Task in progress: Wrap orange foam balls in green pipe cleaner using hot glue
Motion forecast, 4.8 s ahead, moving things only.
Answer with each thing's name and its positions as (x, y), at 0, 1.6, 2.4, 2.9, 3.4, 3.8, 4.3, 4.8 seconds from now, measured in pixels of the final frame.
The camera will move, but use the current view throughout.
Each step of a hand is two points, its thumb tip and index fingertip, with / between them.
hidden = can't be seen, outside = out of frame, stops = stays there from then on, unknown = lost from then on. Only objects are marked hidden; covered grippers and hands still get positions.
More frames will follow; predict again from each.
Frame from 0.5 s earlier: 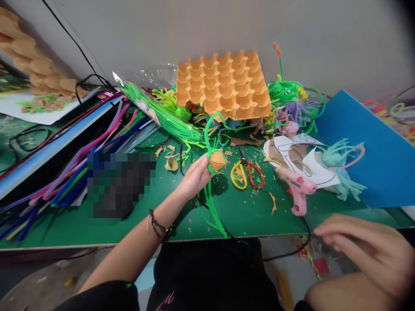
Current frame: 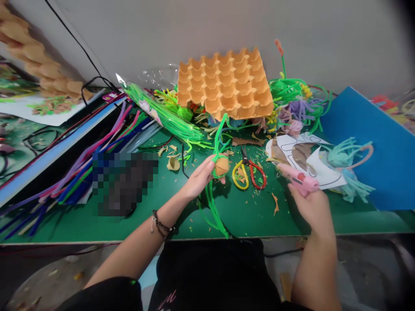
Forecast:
orange foam ball: (222, 166) (225, 169) (217, 178) stops
green pipe cleaner: (220, 131) (239, 139) (214, 150) stops
pink hot glue gun: (301, 180) (280, 182) (289, 178) (293, 177) (287, 177) (284, 179) (278, 166) (287, 158)
translucent glue stick: hidden hidden hidden hidden hidden (143, 135) (216, 191) (244, 205)
left hand: (216, 160)/(228, 157) (222, 170)/(229, 159) (181, 154)/(176, 147) (120, 149)/(119, 141) (138, 144)/(138, 145) (136, 144)/(128, 148) (182, 226)/(185, 232) (211, 234)/(212, 240)
right hand: (292, 185)/(294, 186) (260, 185)/(268, 188) unknown

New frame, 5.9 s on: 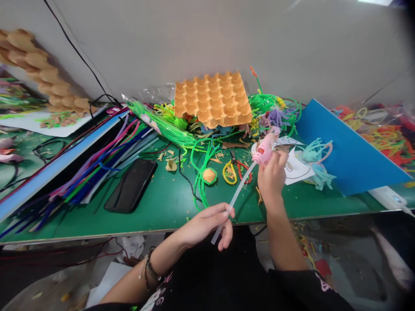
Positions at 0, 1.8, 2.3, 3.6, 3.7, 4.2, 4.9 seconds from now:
orange foam ball: (209, 175) (209, 175) (209, 175) (209, 175) (209, 175) (214, 175) (212, 162)
green pipe cleaner: (207, 154) (207, 154) (207, 154) (207, 154) (207, 154) (200, 148) (200, 134)
pink hot glue gun: (264, 151) (256, 164) (253, 164) (250, 169) (250, 169) (247, 159) (250, 164)
translucent glue stick: (233, 200) (341, 167) (330, 160) (314, 170) (313, 170) (307, 160) (310, 167)
right hand: (265, 162)/(266, 154) (252, 175)/(245, 168) (246, 176)/(243, 170) (243, 179)/(243, 176) (242, 179)/(242, 176) (240, 170)/(242, 168) (241, 175)/(240, 174)

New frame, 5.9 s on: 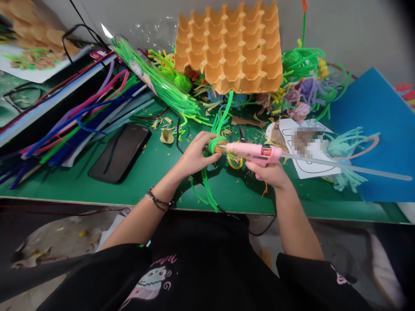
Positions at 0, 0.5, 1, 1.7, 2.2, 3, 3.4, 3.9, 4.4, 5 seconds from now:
green pipe cleaner: (226, 111) (227, 111) (226, 110) (225, 109) (222, 107) (210, 103) (206, 106) stops
translucent glue stick: (347, 167) (343, 165) (341, 164) stops
right hand: (245, 163)/(249, 165) (244, 160)/(244, 159) (245, 159)/(245, 157) (246, 159)/(241, 153) (245, 159)/(247, 163) (245, 161)/(242, 157) (244, 161)/(244, 159) (246, 159)/(244, 158) (245, 159)/(251, 162) (246, 160)/(249, 161)

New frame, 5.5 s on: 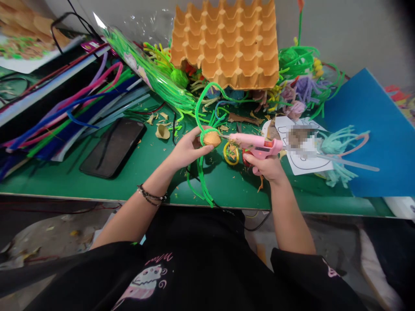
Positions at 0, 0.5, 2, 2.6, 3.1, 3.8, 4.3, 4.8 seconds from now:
orange foam ball: (211, 138) (209, 136) (207, 134) (206, 135) (206, 135) (208, 135) (216, 158) (211, 143)
green pipe cleaner: (200, 99) (193, 99) (183, 107) (182, 106) (182, 107) (184, 101) (202, 122) (194, 111)
pink hot glue gun: (258, 143) (258, 144) (256, 147) (254, 148) (257, 146) (286, 137) (275, 143) (274, 144)
translucent glue stick: (331, 158) (330, 157) (328, 158) (326, 158) (330, 159) (377, 169) (352, 184) (352, 181)
left hand: (215, 148)/(214, 131) (213, 144)/(211, 129) (213, 142)/(209, 129) (212, 142)/(207, 128) (212, 142)/(207, 127) (213, 142)/(207, 128) (221, 165)/(219, 152) (214, 148)/(216, 139)
right hand: (241, 155)/(244, 158) (241, 155)/(246, 159) (240, 157)/(236, 152) (238, 158)/(233, 148) (241, 156)/(238, 152) (269, 148)/(274, 146) (265, 155)/(270, 146) (270, 155)/(272, 148)

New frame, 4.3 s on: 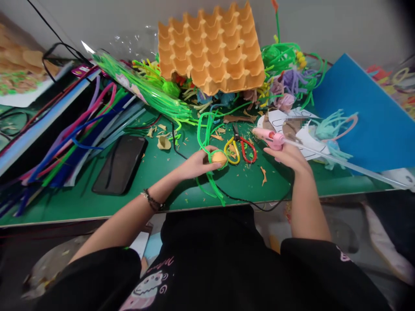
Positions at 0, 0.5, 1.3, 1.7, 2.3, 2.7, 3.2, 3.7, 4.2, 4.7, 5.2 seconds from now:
orange foam ball: (219, 159) (212, 146) (211, 142) (200, 140) (207, 145) (209, 144) (211, 145) (212, 144) (214, 147) (213, 151) (214, 156)
green pipe cleaner: (200, 128) (191, 119) (206, 106) (222, 120) (233, 117) (232, 119) (232, 120) (233, 124) (233, 123) (230, 125) (234, 129)
pink hot glue gun: (271, 137) (271, 138) (259, 131) stops
translucent glue stick: (347, 164) (347, 162) (325, 138) stops
left hand: (224, 165)/(220, 153) (215, 150)/(215, 142) (213, 150)/(214, 134) (203, 144)/(206, 126) (212, 153)/(212, 135) (213, 157)/(215, 134) (212, 156)/(216, 134) (211, 155)/(216, 136) (210, 157)/(218, 139) (209, 159)/(220, 140) (209, 159)/(224, 150)
right hand: (264, 149)/(267, 140) (269, 149)/(269, 142) (273, 160)/(273, 161) (226, 154)/(214, 141) (212, 152)/(215, 152) (214, 150)/(218, 153) (216, 149)/(219, 155) (221, 149)/(222, 151) (221, 148)/(224, 151) (223, 149)/(223, 147) (230, 145)/(222, 149)

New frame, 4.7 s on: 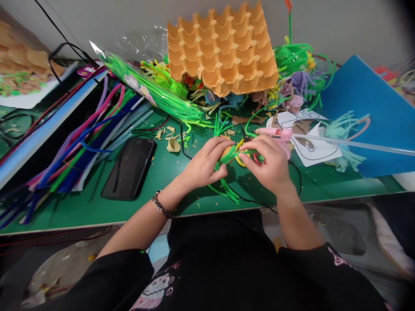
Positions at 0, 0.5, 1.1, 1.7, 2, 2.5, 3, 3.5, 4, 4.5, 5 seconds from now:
orange foam ball: (228, 155) (232, 161) (232, 160) (230, 172) (230, 174) (230, 170) (222, 153) (210, 141) (217, 147) (220, 149) (222, 152)
green pipe cleaner: (248, 129) (254, 134) (243, 148) (232, 161) (228, 164) (227, 161) (218, 133) (320, 89) (279, 149) (276, 152) (278, 156)
left hand: (224, 163)/(236, 144) (227, 164)/(241, 154) (222, 164)/(239, 150) (225, 152)/(245, 168) (229, 162)/(242, 171) (226, 165)/(239, 160) (217, 151)/(231, 142) (208, 145)/(212, 122) (222, 158)/(222, 128) (221, 158)/(226, 137) (223, 161)/(229, 139)
right hand: (241, 153)/(241, 152) (249, 150)/(241, 153) (248, 150)/(241, 149) (241, 154)/(237, 157) (235, 158)/(232, 161) (233, 155)/(230, 157) (220, 126)/(223, 127) (231, 124)/(228, 133) (225, 157)/(223, 153) (226, 157)/(227, 159) (231, 157)/(232, 160)

